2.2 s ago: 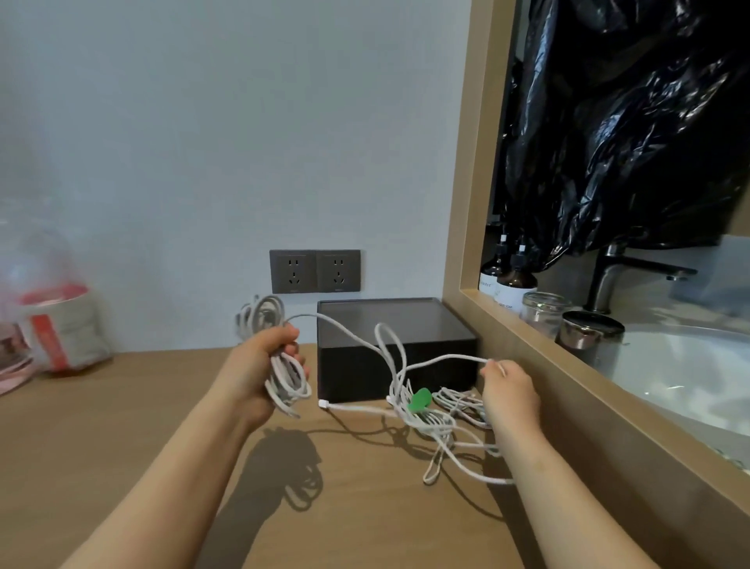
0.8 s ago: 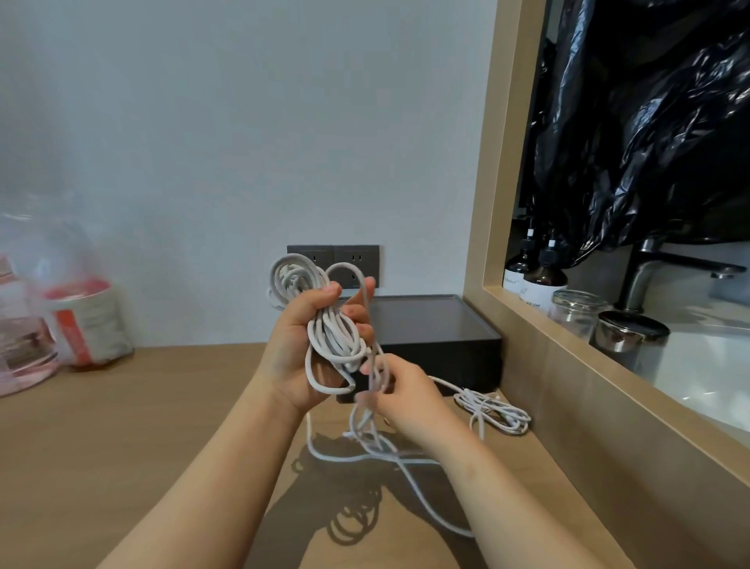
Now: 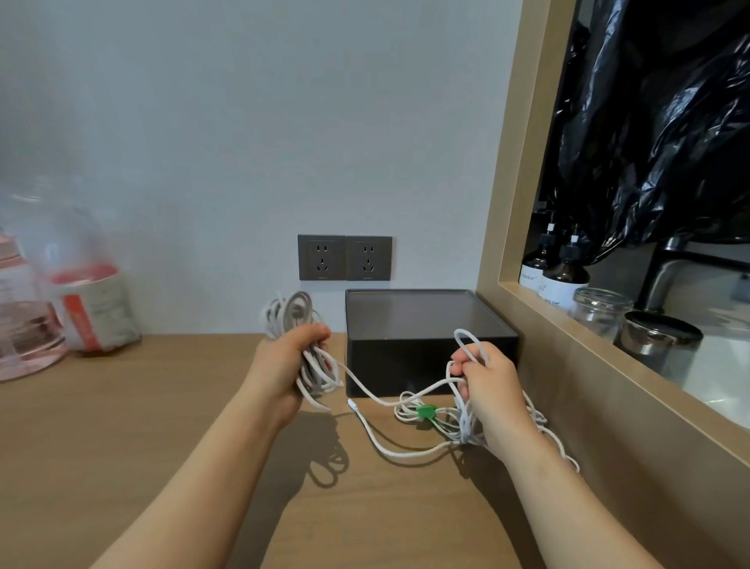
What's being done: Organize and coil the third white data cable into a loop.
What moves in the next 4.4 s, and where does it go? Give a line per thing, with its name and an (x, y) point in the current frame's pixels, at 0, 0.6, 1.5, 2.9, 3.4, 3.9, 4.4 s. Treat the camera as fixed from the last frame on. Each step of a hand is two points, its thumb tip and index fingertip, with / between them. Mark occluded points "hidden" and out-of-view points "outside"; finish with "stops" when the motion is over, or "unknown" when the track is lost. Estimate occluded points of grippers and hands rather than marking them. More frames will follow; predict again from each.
long white data cable: (305, 350) (318, 346) (315, 378) (299, 369) (267, 360) (266, 355) (280, 375)
left hand: (327, 332)/(327, 337) (343, 322)/(354, 319) (328, 342)/(324, 354) (313, 343)/(311, 349) (267, 328)/(278, 340) (276, 316)/(279, 330) (309, 347)/(309, 341)
right hand: (465, 359)/(447, 358) (385, 336)/(381, 300) (356, 347)/(348, 349) (322, 374)/(316, 380) (345, 376)/(356, 405) (374, 365)/(371, 365) (381, 369)/(373, 374)

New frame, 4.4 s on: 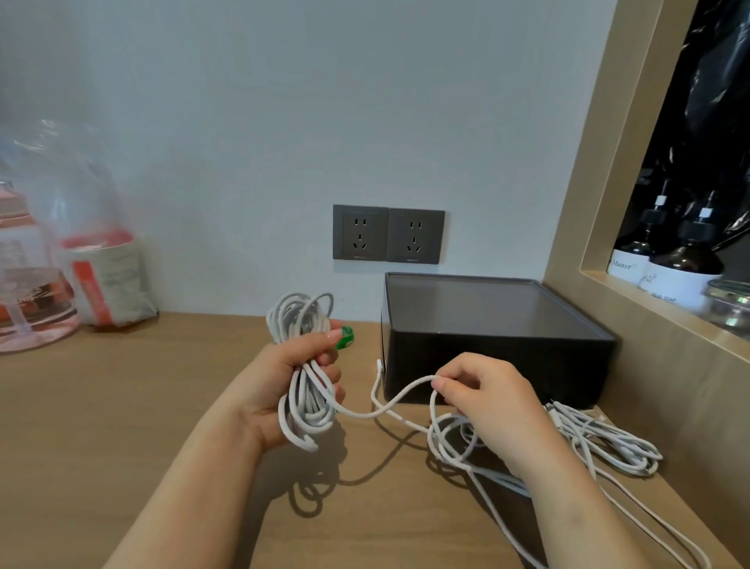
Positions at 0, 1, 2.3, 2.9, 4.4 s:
long white data cable: (305, 370) (373, 412) (292, 370) (324, 374) (369, 415)
left hand: (343, 337)/(344, 329) (407, 412)/(417, 389) (319, 342)/(304, 353) (351, 355)/(340, 359) (411, 400)/(408, 390)
right hand: (433, 372)/(424, 377) (399, 360)/(395, 357) (472, 369)/(447, 362) (453, 347)/(427, 364) (414, 360)/(404, 362)

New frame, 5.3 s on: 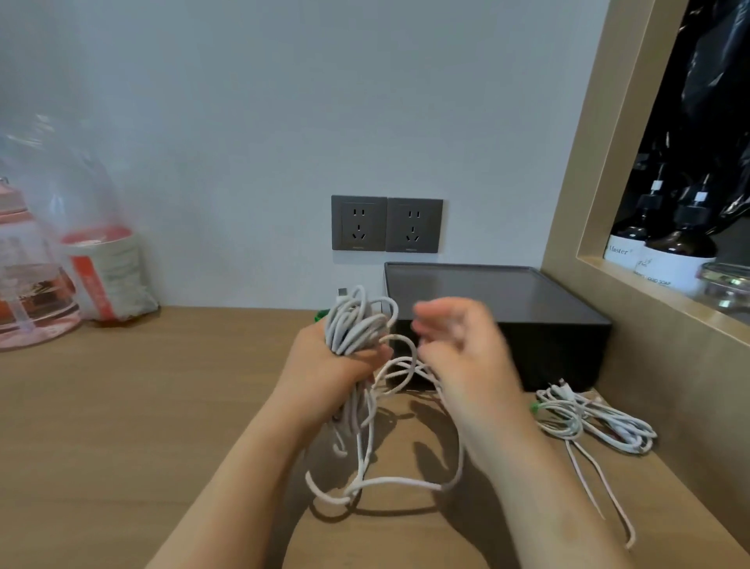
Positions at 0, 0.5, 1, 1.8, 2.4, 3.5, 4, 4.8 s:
long white data cable: (355, 358) (324, 352) (357, 381) (365, 377) (326, 354) (276, 350) (316, 353) (313, 345)
left hand: (387, 351)/(382, 340) (379, 338)/(360, 324) (380, 343)/(376, 348) (390, 315)/(393, 340) (341, 325)/(346, 331) (285, 315)/(280, 330) (327, 317)/(324, 330) (321, 303)/(320, 316)
right hand: (417, 341)/(414, 305) (456, 347)/(448, 347) (424, 333)/(410, 326) (371, 351)/(363, 360) (359, 396)/(357, 373) (540, 313)/(517, 320) (496, 329)/(478, 328) (378, 378)/(365, 400)

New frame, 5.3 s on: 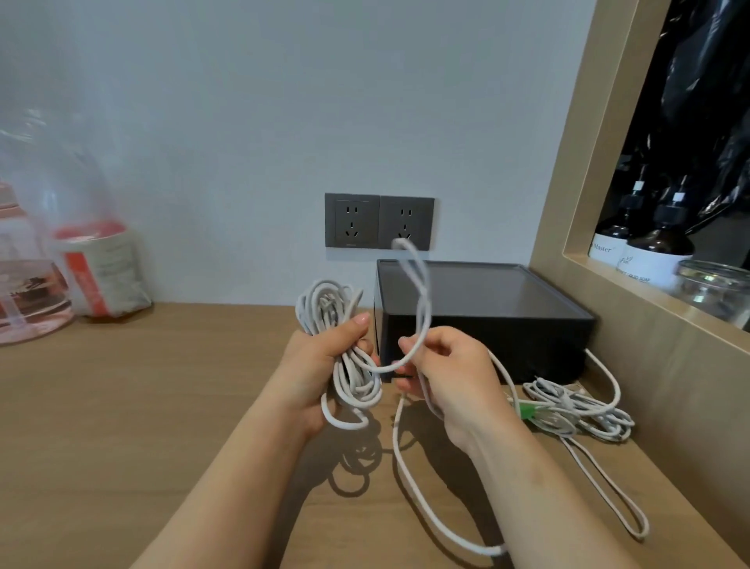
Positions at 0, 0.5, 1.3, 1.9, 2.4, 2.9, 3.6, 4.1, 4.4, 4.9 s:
long white data cable: (343, 352) (354, 309) (378, 306) (377, 277) (383, 287) (368, 281) (327, 220) (326, 283) (358, 339) (338, 361)
left hand: (373, 325)/(367, 330) (384, 289)/(372, 295) (396, 315)/(385, 291) (392, 267)/(369, 245) (408, 278)/(397, 252) (397, 281)/(385, 249) (344, 213)/(328, 187) (350, 280)/(335, 254) (380, 339)/(371, 318) (366, 336)/(360, 345)
right hand: (402, 338)/(397, 339) (427, 303)/(413, 310) (517, 267)/(532, 228) (457, 317)/(456, 318) (456, 337)/(420, 289) (419, 348)/(432, 362) (619, 120)/(623, 127) (527, 299)/(520, 323) (480, 303)/(474, 296) (446, 295)/(441, 323)

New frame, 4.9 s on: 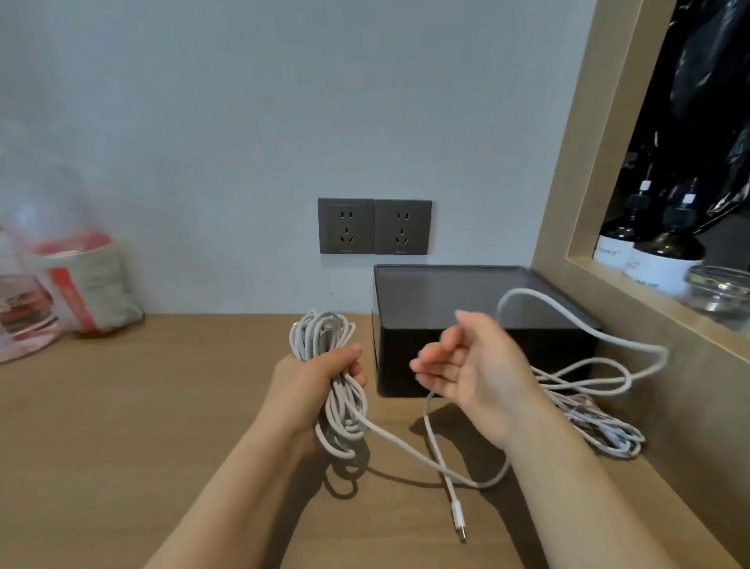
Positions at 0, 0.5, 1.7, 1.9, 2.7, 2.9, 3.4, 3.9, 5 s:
long white data cable: (334, 381) (314, 375) (329, 385) (362, 402) (382, 399) (384, 399) (387, 397) (343, 379) (340, 381)
left hand: (363, 353)/(357, 364) (336, 339)/(336, 346) (370, 375)/(353, 376) (396, 388)/(388, 385) (413, 359)/(419, 352) (418, 367)/(426, 355) (416, 379)/(427, 369) (371, 359)/(359, 365) (367, 347)/(361, 365)
right hand: (446, 311)/(441, 344) (320, 433)/(337, 434) (424, 350)/(425, 357) (414, 339)/(416, 351) (409, 332)/(405, 338) (417, 329)/(411, 330) (405, 331)/(403, 343) (411, 359)/(413, 360) (391, 379)/(386, 393)

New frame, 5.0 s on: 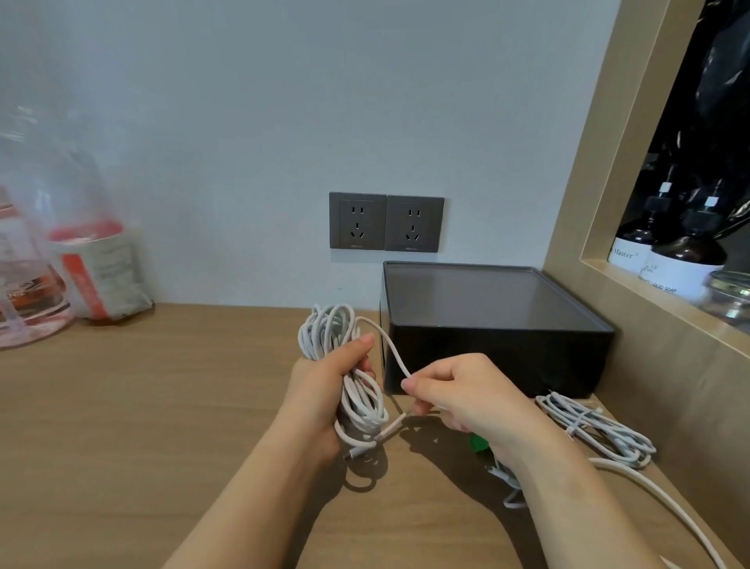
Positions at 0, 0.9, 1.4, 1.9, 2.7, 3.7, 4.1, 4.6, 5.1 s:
long white data cable: (348, 375) (351, 369) (296, 348) (274, 343) (365, 383) (396, 413) (408, 393) (398, 377) (353, 367)
left hand: (377, 342)/(370, 360) (376, 348)/(378, 352) (314, 305)/(312, 327) (299, 303)/(288, 323) (389, 332)/(391, 333) (417, 423)/(422, 400) (429, 403)/(400, 365) (404, 387)/(394, 347) (391, 365)/(363, 324)
right hand: (399, 375)/(395, 389) (374, 372)/(373, 387) (407, 386)/(419, 400) (422, 379)/(418, 397) (396, 347)/(388, 357) (410, 335)/(393, 342) (426, 323)/(427, 360) (422, 314)/(408, 317) (405, 354)/(394, 370)

